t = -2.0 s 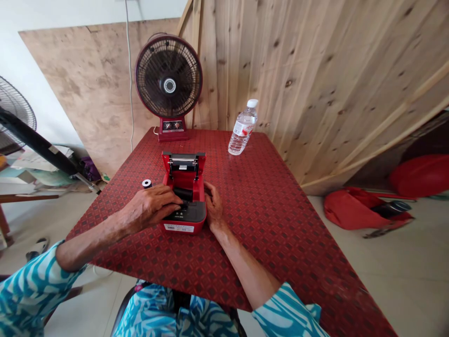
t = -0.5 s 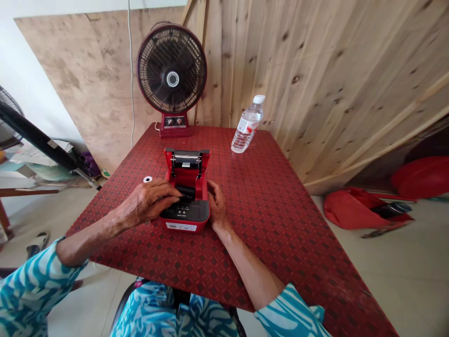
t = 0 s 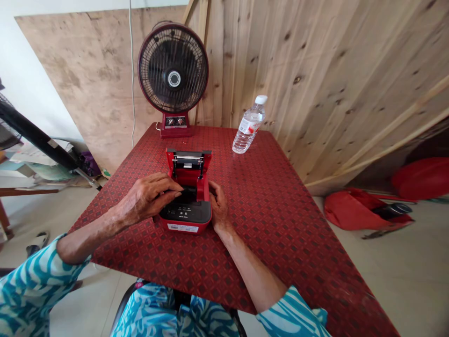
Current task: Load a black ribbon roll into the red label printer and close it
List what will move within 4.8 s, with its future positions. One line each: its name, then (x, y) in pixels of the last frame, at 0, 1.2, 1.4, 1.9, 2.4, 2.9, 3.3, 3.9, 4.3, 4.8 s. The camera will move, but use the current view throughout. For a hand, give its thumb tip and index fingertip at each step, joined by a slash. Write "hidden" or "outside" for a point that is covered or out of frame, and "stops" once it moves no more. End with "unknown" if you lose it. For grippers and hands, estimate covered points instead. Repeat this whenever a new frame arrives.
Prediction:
left hand: (178, 194)/(182, 193) (187, 217)/(189, 217) (184, 220)/(186, 222) (181, 229)/(188, 227) (181, 231)/(188, 227) (172, 221)/(174, 198) (154, 198)/(159, 190) (167, 201)/(165, 184) (167, 201)/(167, 190) (185, 192)/(193, 195)
right hand: (208, 192)/(205, 182) (210, 190)/(205, 181) (209, 190)/(204, 182) (220, 154)/(213, 150) (207, 186)/(204, 179) (208, 190)/(204, 179) (212, 193)/(208, 183) stops

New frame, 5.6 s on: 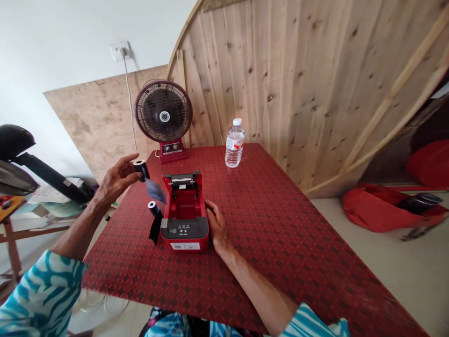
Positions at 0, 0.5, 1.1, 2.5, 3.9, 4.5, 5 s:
red label printer: (185, 215) (185, 213) (184, 213) (198, 220) (200, 212) stops
black ribbon roll: (142, 170) (158, 190) stops
black ribbon roll: (153, 209) (153, 209) (152, 208) (153, 212) (195, 211) (197, 215) (201, 208)
left hand: (144, 175)/(142, 159) (162, 189)/(158, 184) (154, 217)/(158, 210) (145, 212)/(151, 209) (195, 213)/(197, 206) (195, 214)/(204, 214) (198, 211)/(201, 203)

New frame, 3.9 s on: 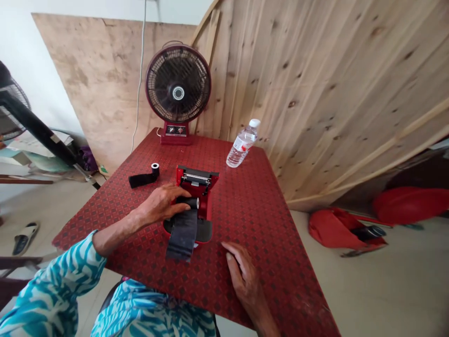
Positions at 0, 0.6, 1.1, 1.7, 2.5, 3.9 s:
black ribbon roll: (188, 203) (192, 212) (194, 200) (189, 203) (191, 205) hidden
left hand: (188, 205)/(191, 198) (190, 211)/(198, 210) (191, 202)/(195, 195) (189, 203)/(191, 201) (184, 227)/(187, 230) (174, 229)/(175, 207)
right hand: (229, 256)/(221, 245) (228, 256)/(220, 246) (228, 255)/(220, 246) (227, 256)/(219, 246) (227, 256)/(219, 245) (214, 210)/(210, 199)

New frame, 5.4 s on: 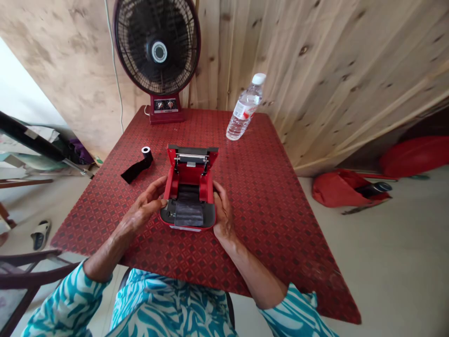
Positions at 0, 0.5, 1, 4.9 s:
black ribbon roll: (188, 191) (187, 189) (187, 190) (146, 198)
left hand: (167, 200)/(169, 177) (188, 183)/(190, 184) (186, 191)/(196, 185) unknown

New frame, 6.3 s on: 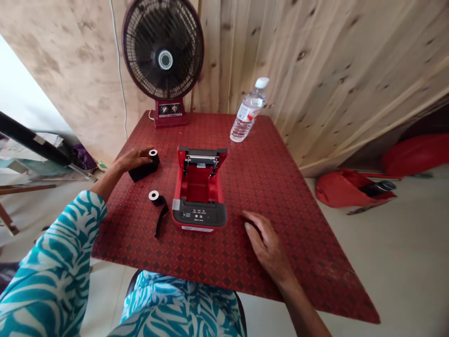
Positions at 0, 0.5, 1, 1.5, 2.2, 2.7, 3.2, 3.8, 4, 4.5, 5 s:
black ribbon roll: (154, 158) (167, 175) (184, 183) (206, 192) (200, 193) hidden hidden hidden hidden hidden (198, 194)
left hand: (155, 161)/(156, 152) (167, 183)/(173, 163) unknown
right hand: (247, 224)/(241, 213) (245, 225)/(237, 216) (245, 232)/(235, 223) (242, 232)/(235, 223) (250, 189)/(240, 175) (228, 188)/(218, 189) (226, 194)/(221, 187) (225, 195)/(222, 178) (228, 195)/(223, 183) (227, 199)/(219, 188) (227, 200)/(220, 188)

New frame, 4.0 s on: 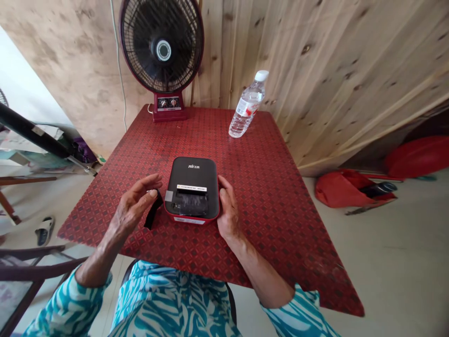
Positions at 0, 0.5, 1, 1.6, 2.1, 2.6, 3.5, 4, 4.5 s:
black ribbon roll: hidden hidden (192, 187) (197, 184) (193, 186) (134, 150) (153, 167) stops
black ribbon roll: (154, 197) (154, 197) (154, 197) (154, 197) (154, 197) (154, 197) (150, 190) (176, 172) (197, 185)
left hand: (158, 192)/(159, 177) (169, 195)/(175, 168) (166, 195)/(176, 168) (191, 189)/(199, 188) (187, 187)/(195, 181) (138, 157)/(136, 147) (148, 195)/(151, 180) (172, 183)/(174, 162) (192, 185)/(196, 180)

